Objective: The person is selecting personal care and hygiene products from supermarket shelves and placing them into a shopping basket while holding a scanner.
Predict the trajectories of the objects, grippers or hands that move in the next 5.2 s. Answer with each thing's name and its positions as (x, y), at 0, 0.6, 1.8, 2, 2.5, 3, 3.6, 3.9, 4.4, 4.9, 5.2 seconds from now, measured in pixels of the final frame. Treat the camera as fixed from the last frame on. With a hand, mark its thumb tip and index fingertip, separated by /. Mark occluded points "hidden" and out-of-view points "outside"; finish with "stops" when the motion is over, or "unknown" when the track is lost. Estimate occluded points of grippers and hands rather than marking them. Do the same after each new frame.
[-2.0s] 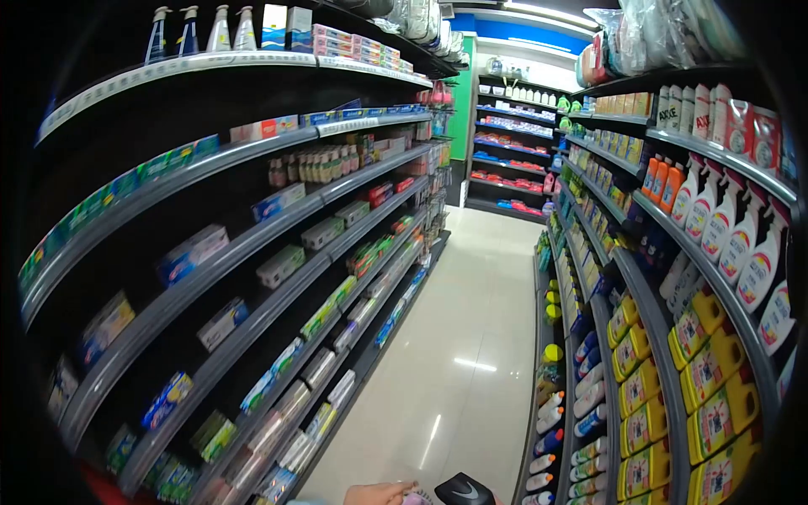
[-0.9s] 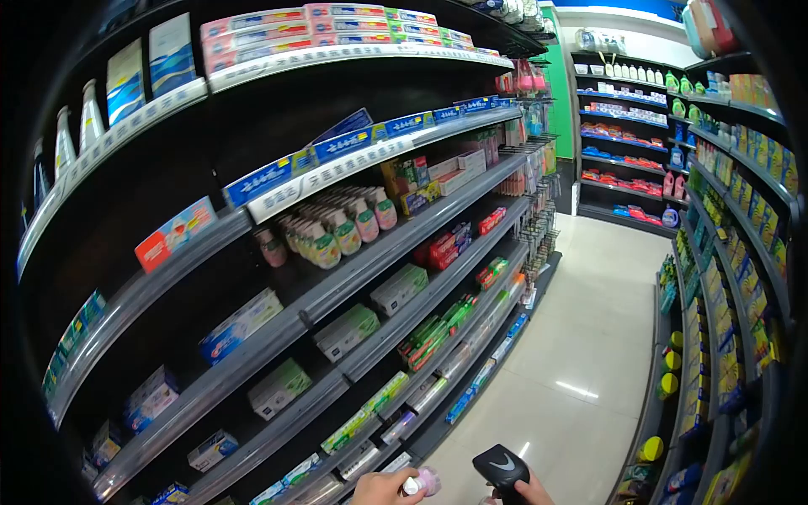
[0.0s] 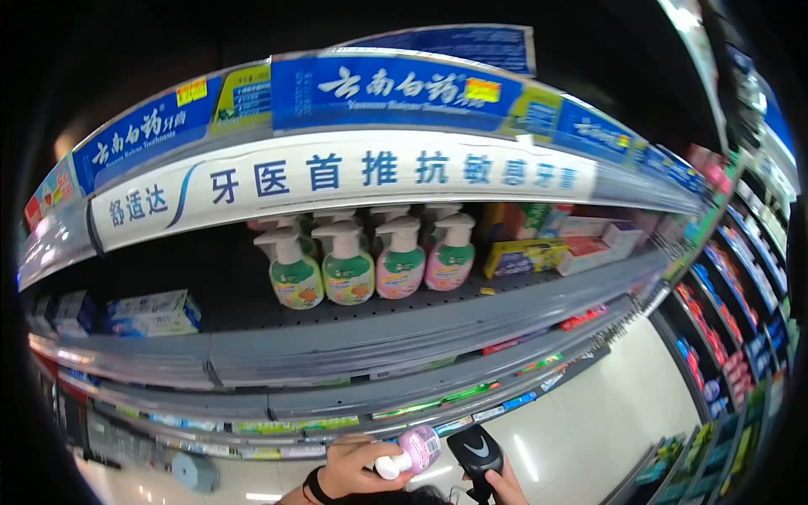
black handheld barcode scanner: (476, 452) (490, 420) (511, 409) (504, 424) outside outside hidden hidden hidden hidden hidden
pink pump bottle: (414, 452) (465, 322) (456, 297) (471, 321) (471, 321) hidden hidden hidden hidden hidden hidden
left hand: (410, 469)/(396, 451) (472, 302)/(439, 290) (462, 323)/(432, 277) (447, 385)/(431, 367) unknown
right hand: (489, 471)/(476, 459) (510, 428)/(485, 403) (533, 413)/(506, 401) (528, 425)/(505, 425) outside unknown

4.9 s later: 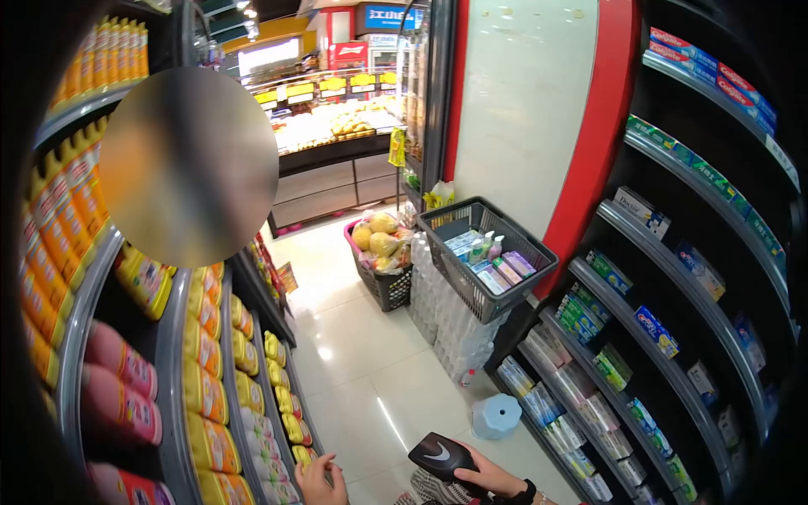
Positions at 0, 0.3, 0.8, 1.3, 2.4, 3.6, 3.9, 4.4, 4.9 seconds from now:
black handheld barcode scanner: (443, 457) (473, 351) (512, 265) (513, 228) (532, 250) (658, 454) (675, 467) hidden hidden
green pump bottle: (476, 252) (476, 252) (476, 252) (480, 247) (500, 268) (651, 427) (671, 435) (704, 485) hidden
left hand: (336, 468)/(330, 457) (411, 352)/(413, 342) (468, 229)/(471, 225) (494, 201)/(503, 200) (531, 212)/(524, 223) (691, 386)/(694, 386) (714, 406)/(716, 405) unknown
right hand: (451, 469)/(446, 436) (481, 358)/(480, 342) (516, 266)/(520, 266) (509, 225)/(523, 236) (524, 247)/(543, 262) (661, 449)/(650, 464) (685, 469)/(671, 481) unknown

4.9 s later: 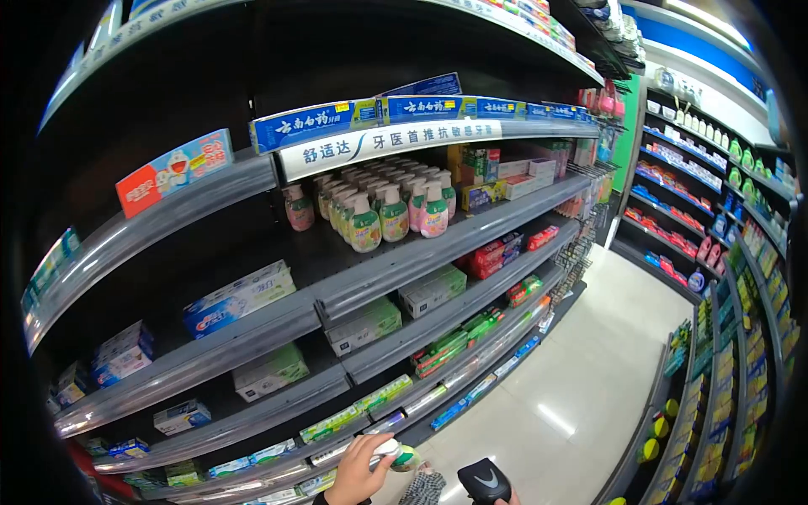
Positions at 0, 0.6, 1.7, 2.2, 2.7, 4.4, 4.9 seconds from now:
black handheld barcode scanner: (484, 482) (460, 350) (474, 311) (474, 336) (467, 424) hidden hidden
green pump bottle: (399, 456) (394, 301) (402, 225) (414, 236) (414, 236) hidden hidden
left hand: (393, 455)/(390, 435) (397, 301)/(376, 289) (405, 242)/(377, 216) (408, 245)/(386, 227) (600, 381)/(596, 373) unknown
right hand: (500, 498)/(492, 483) (475, 353)/(465, 354) (490, 307)/(471, 309) (491, 330)/(475, 336) (484, 407)/(462, 417) unknown

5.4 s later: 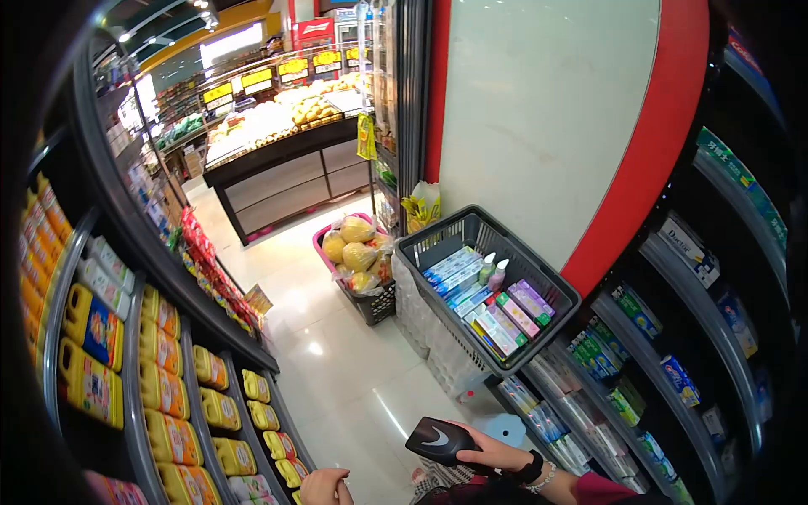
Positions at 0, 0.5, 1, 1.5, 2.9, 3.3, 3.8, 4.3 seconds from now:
black handheld barcode scanner: (441, 441) (483, 302) (515, 275) (497, 264) outside outside hidden hidden
green pump bottle: (486, 270) (486, 270) (486, 270) (495, 257) (529, 486) outside outside hidden
left hand: (336, 479)/(342, 474) (422, 236)/(435, 227) (508, 208)/(519, 209) (508, 221)/(514, 217) outside outside unknown
right hand: (453, 453)/(441, 418) (488, 313)/(488, 293) (510, 278)/(527, 281) (488, 258)/(508, 280) outside outside unknown

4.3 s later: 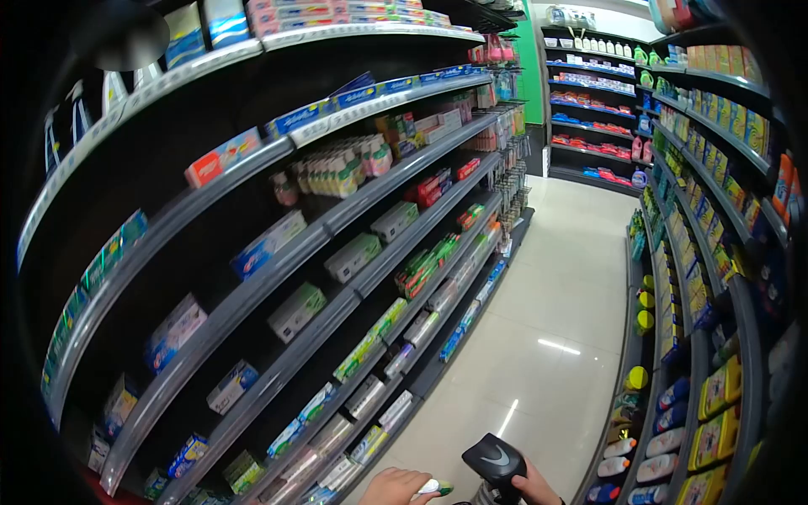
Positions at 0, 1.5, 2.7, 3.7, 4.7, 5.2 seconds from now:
black handheld barcode scanner: (494, 460) (443, 225) (449, 228) (554, 417) outside hidden
green pump bottle: (436, 489) (379, 196) (378, 174) hidden hidden hidden
left hand: (439, 492)/(432, 480) (386, 153)/(372, 155) (403, 199)/(397, 189) (675, 399)/(681, 396) unknown
right hand: (511, 478)/(496, 464) (453, 215)/(441, 228) (460, 218)/(450, 230) (555, 397)/(539, 424) outside unknown

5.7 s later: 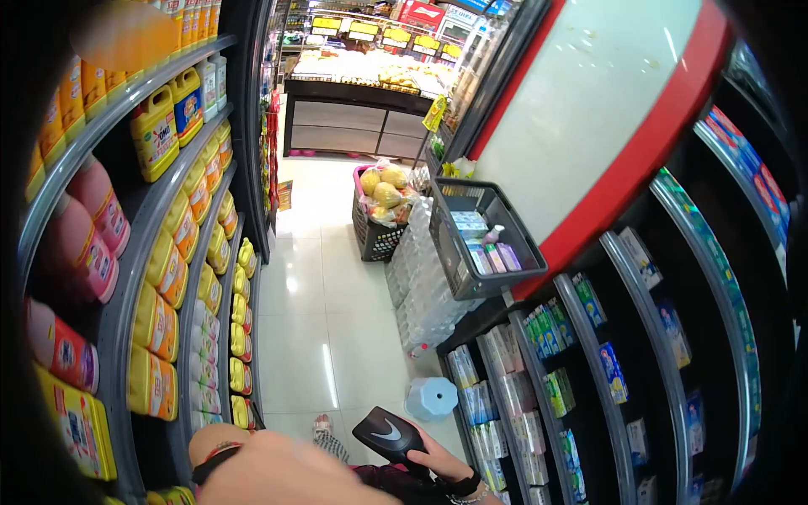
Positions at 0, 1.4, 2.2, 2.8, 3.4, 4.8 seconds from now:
black handheld barcode scanner: (390, 436) (497, 191) (502, 206) (530, 273) (490, 453) hidden
pink pump bottle: (492, 235) (492, 235) (507, 224) (508, 297) (453, 409) outside
left hand: outside (528, 119)/(524, 123) (530, 199)/(533, 199) (538, 250)/(550, 251) (507, 403)/(510, 411) unknown
right hand: (405, 452)/(394, 417) (496, 187)/(503, 200) (501, 194)/(502, 222) (527, 262)/(530, 295) (483, 448)/(475, 452) unknown

